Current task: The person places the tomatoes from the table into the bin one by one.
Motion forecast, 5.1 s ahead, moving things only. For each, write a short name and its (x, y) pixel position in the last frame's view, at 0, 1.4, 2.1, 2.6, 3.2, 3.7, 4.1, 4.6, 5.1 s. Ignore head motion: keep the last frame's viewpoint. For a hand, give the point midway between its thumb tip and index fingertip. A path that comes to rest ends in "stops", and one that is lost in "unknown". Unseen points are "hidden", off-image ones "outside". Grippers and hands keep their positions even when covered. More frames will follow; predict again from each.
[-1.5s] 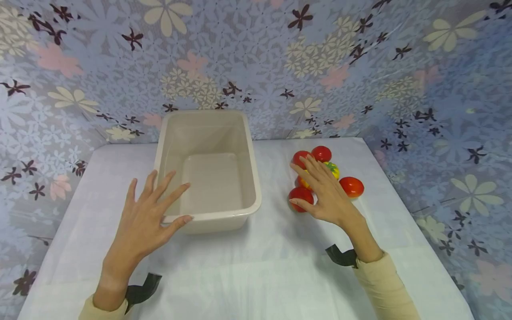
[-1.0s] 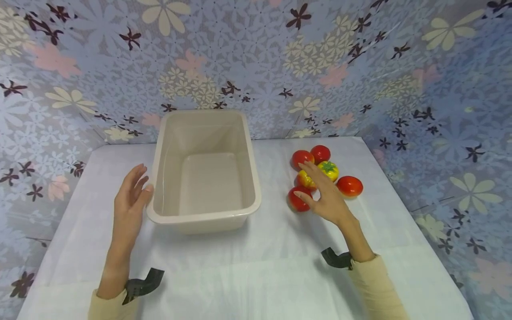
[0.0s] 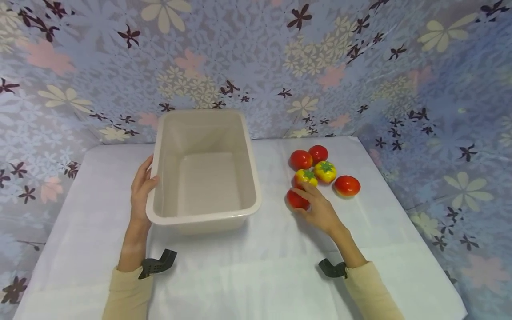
red and yellow tomato: (298, 199) (230, 174) (232, 209) stops
right hand: (299, 199) (239, 174) (240, 181) (243, 180) (271, 166) (299, 160) (311, 165) (309, 182) (306, 186)

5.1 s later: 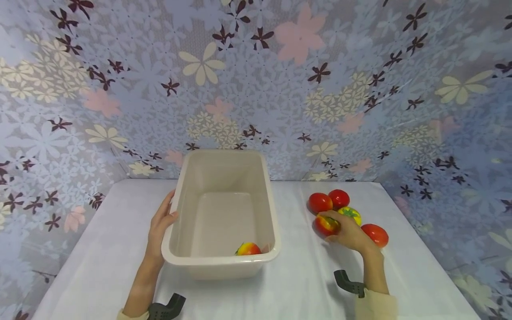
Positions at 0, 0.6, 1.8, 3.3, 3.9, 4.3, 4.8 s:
red and yellow tomato: (326, 225) (326, 222) (319, 216) (303, 205) (297, 202) (296, 199) (295, 194)
right hand: (326, 227) (327, 224) (320, 215) (307, 203) (302, 202) (302, 200) (303, 195)

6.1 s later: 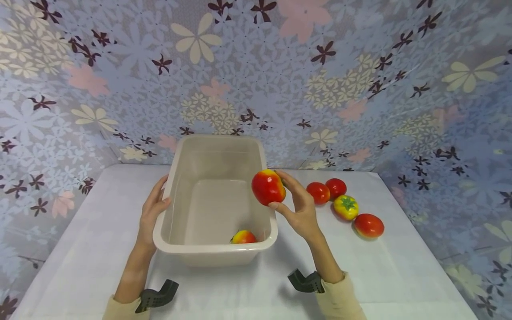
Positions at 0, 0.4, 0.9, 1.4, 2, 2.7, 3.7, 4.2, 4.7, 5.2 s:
red and yellow tomato: (269, 188) (265, 191) (264, 191) (241, 186) stops
right hand: (279, 187) (276, 189) (276, 191) (279, 188) (304, 178) (316, 175) (316, 178) (318, 180) stops

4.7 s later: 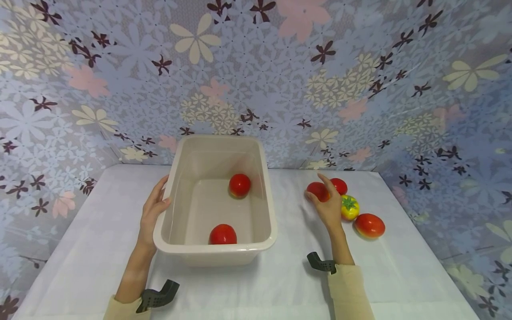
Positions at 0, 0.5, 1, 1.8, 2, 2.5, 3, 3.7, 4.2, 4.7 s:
red and yellow tomato: (317, 192) (317, 192) (317, 192) (318, 193) (318, 193) (318, 192) (312, 186) (314, 191) (309, 187) (302, 180)
right hand: (318, 183) (318, 184) (317, 186) (320, 192) (321, 193) (321, 193) (316, 188) (315, 188) (310, 184) (304, 179)

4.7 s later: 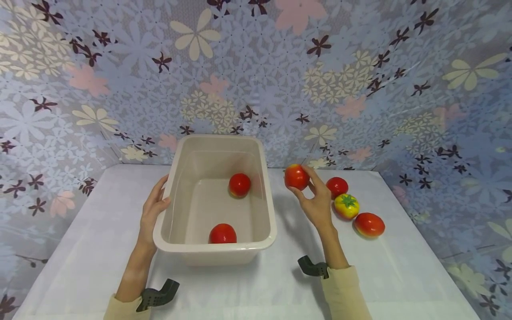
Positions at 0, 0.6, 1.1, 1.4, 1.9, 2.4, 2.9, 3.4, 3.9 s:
red and yellow tomato: (297, 177) (292, 180) (288, 180) (285, 177) (276, 181) (267, 186) (261, 188) (237, 212) (237, 212)
right hand: (301, 176) (298, 180) (297, 181) (295, 180) (287, 184) (278, 189) (272, 191) stops

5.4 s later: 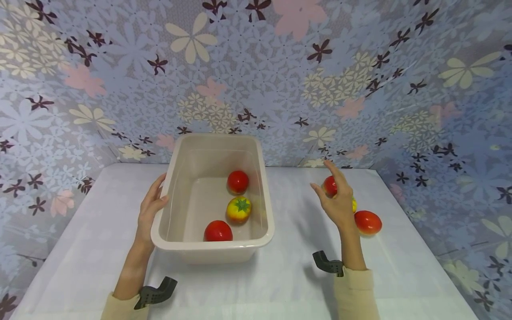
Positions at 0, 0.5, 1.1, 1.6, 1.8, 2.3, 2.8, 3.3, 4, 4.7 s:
right hand: (323, 173) (332, 173) (347, 175) (360, 178) (364, 180) (369, 186) (364, 193) (361, 196) (358, 200) (365, 213)

